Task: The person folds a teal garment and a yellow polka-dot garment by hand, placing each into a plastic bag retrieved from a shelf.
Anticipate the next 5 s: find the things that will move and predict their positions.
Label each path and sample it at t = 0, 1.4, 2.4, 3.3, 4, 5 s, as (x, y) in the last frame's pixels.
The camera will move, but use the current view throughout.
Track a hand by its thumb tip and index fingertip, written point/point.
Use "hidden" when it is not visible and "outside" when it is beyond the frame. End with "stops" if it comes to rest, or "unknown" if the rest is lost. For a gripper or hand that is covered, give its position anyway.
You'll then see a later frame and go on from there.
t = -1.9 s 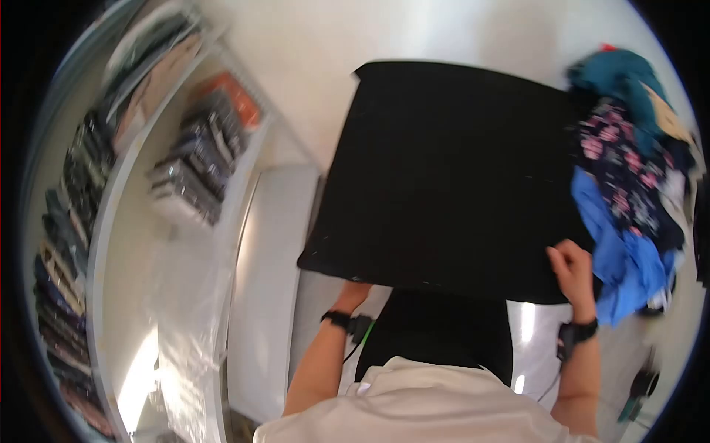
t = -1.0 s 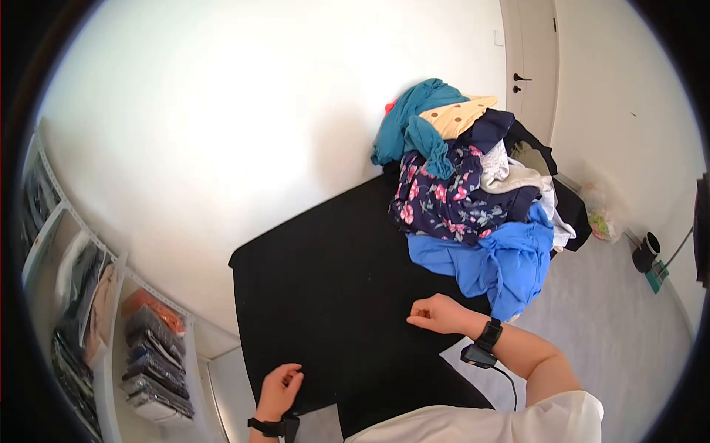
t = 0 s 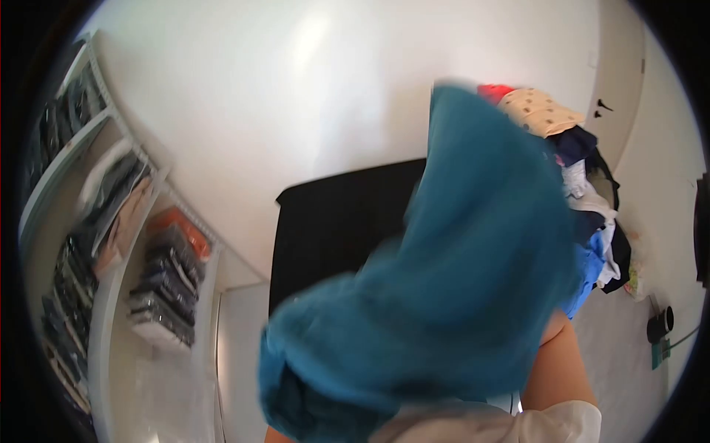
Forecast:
teal garment: (455, 288) (375, 276) (354, 254) (372, 289) (364, 309) (370, 301)
left hand: (329, 329)/(320, 309) (287, 307)/(274, 294) (250, 225)/(243, 218) (280, 363)/(291, 347) (296, 396)/(298, 387) (280, 353)/(275, 341)
right hand: (383, 347)/(354, 331) (474, 255)/(458, 255) (421, 170)/(422, 151) (491, 281)/(485, 270) (490, 313)/(490, 311) (465, 295)/(470, 273)

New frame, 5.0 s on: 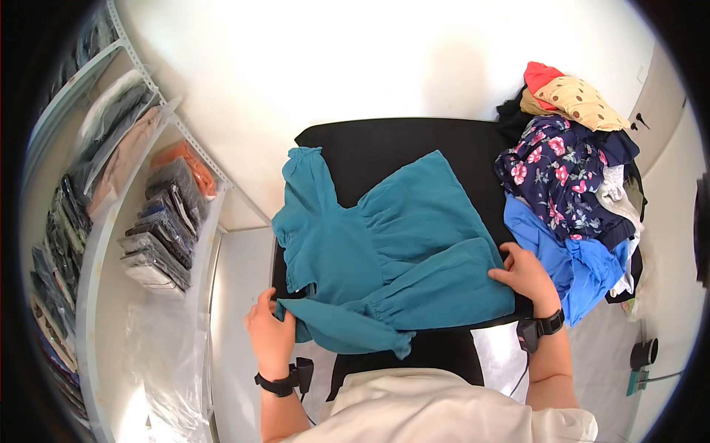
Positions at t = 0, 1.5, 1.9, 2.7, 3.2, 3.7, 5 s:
teal garment: (386, 260) (377, 266) (375, 270) (364, 274) (364, 272) (361, 263) (386, 268)
left hand: (286, 310)/(281, 296) (327, 313)/(332, 301) (319, 347)/(315, 344) (308, 341)/(302, 335) (287, 334)/(275, 317) (326, 317)/(311, 286) (319, 290)/(310, 277)
right hand: (495, 272)/(503, 250) (450, 270)/(450, 245) (384, 362)/(379, 340) (333, 258)/(347, 233) (321, 217)/(323, 203) (301, 175)/(299, 171) (489, 285)/(476, 278)

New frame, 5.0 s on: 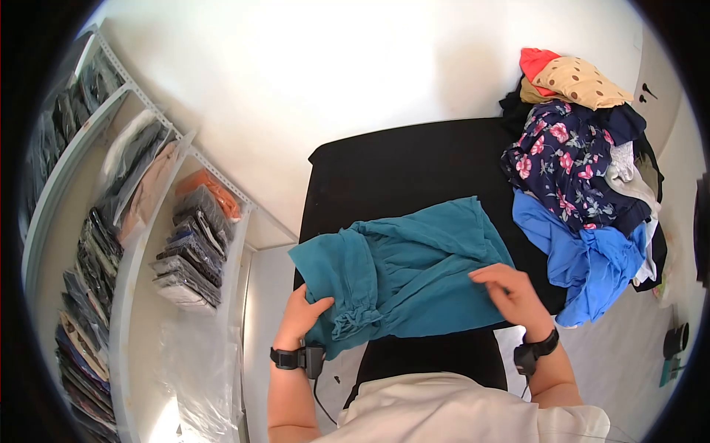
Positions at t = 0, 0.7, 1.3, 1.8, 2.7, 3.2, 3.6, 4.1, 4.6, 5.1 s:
teal garment: (399, 275) (466, 261) (462, 251) (459, 254) (521, 251) (512, 247) stops
clear plastic zip bag: hidden hidden hidden hidden hidden hidden hidden hidden (191, 359) (171, 347)
left hand: (332, 299)/(325, 287) (498, 252)/(493, 232) (463, 326)/(480, 288) (457, 331)/(466, 298) (463, 306)/(460, 292) (384, 321)/(386, 313) (261, 352)/(258, 348) (244, 396)/(235, 395) (222, 374)/(221, 370) (194, 351)/(190, 347)
right hand: (492, 286)/(476, 279) (523, 259)/(517, 257) (516, 286)/(524, 253) (512, 284)/(523, 255) (573, 218)/(584, 194) (436, 304)/(430, 269) (383, 315)/(375, 295) unknown

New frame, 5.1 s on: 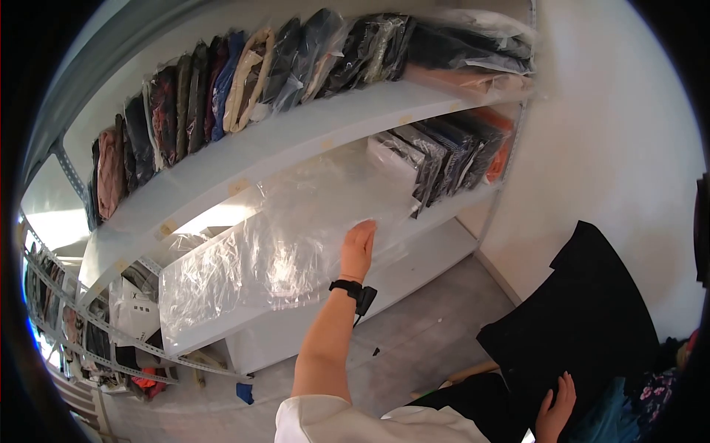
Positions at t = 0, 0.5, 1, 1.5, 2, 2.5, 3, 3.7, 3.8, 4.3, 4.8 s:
teal garment: (610, 416) (610, 416) (610, 416) (610, 416) (610, 416) (610, 416) (610, 416) (610, 416) (605, 433) (599, 429) (592, 425)
clear plastic zip bag: (349, 199) (362, 225) (388, 236) (406, 198) (572, 328) (585, 368) stops
left hand: (372, 232)/(373, 226) (401, 258)/(402, 254) (419, 275)/(419, 270) (432, 224)/(433, 222) (577, 361)/(585, 353) (598, 377)/(610, 377) (586, 399)/(600, 391) (586, 423)/(614, 399) (580, 434)/(620, 412) (605, 416)/(605, 404) (561, 421)/(568, 410)

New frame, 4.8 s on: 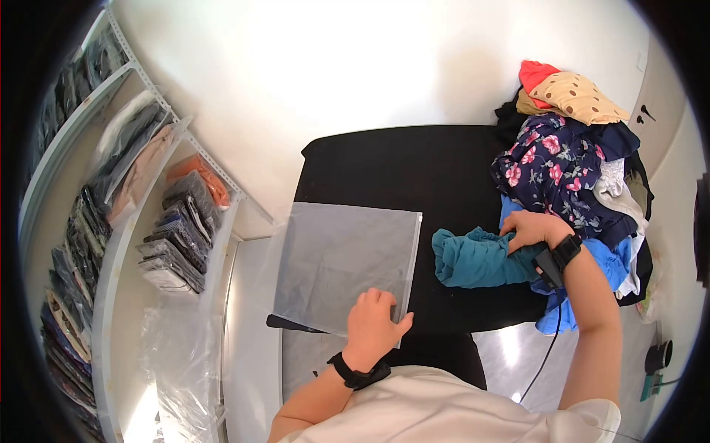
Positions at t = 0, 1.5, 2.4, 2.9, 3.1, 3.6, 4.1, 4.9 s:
teal garment: (488, 259) (474, 254) (413, 292) (386, 239) (370, 236) (349, 254) (363, 248) (369, 247)
clear plastic zip bag: (346, 269) (334, 264) (344, 272) (357, 251) (364, 260) (359, 264) (367, 264) (379, 261)
left hand: (406, 315)/(394, 306) (386, 300)/(384, 278) (386, 322)/(407, 270) (436, 343)/(483, 306) (428, 369)/(485, 331) (407, 350)/(452, 307) (407, 363)/(445, 327) (305, 262)/(278, 236)
right hand: (509, 255)/(503, 243) (494, 266)/(498, 260) (428, 301)/(428, 286) (391, 273)/(394, 255) (382, 270)/(384, 255) (363, 267)/(372, 237) (353, 302)/(352, 270) (405, 302)/(415, 261)

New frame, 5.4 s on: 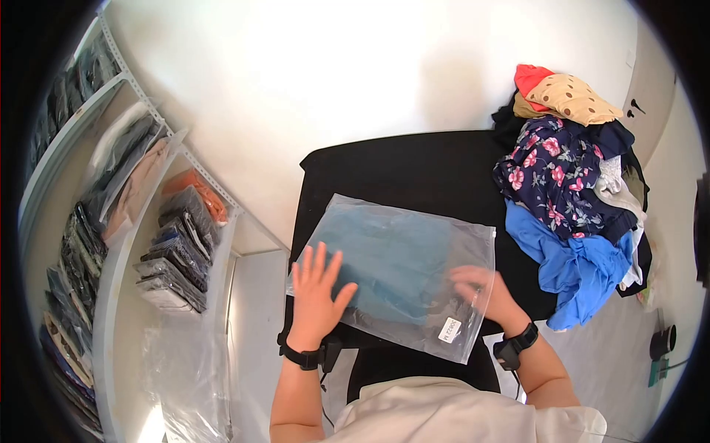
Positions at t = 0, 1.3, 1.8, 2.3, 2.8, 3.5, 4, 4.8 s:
teal garment: (383, 264) (396, 275) (396, 294) (405, 296) (395, 295) (415, 282) (411, 301) (405, 292)
clear plastic zip bag: (394, 275) (413, 283) (417, 290) (419, 287) (409, 275) (419, 234) (414, 315) (405, 308)
left hand: (353, 286)/(338, 255) (434, 337)/(438, 304) (430, 331)/(418, 294) (429, 240)/(412, 213) (379, 229)/(375, 212) (240, 221)/(224, 205) (357, 380)/(359, 374) (375, 386)/(372, 371)
right hand: (454, 295)/(452, 279) (507, 240)/(509, 227) (525, 217)/(518, 207) (495, 321)/(491, 334) (482, 269)/(473, 270) (556, 219)/(564, 199) (487, 365)/(482, 354) (476, 334)/(481, 336)

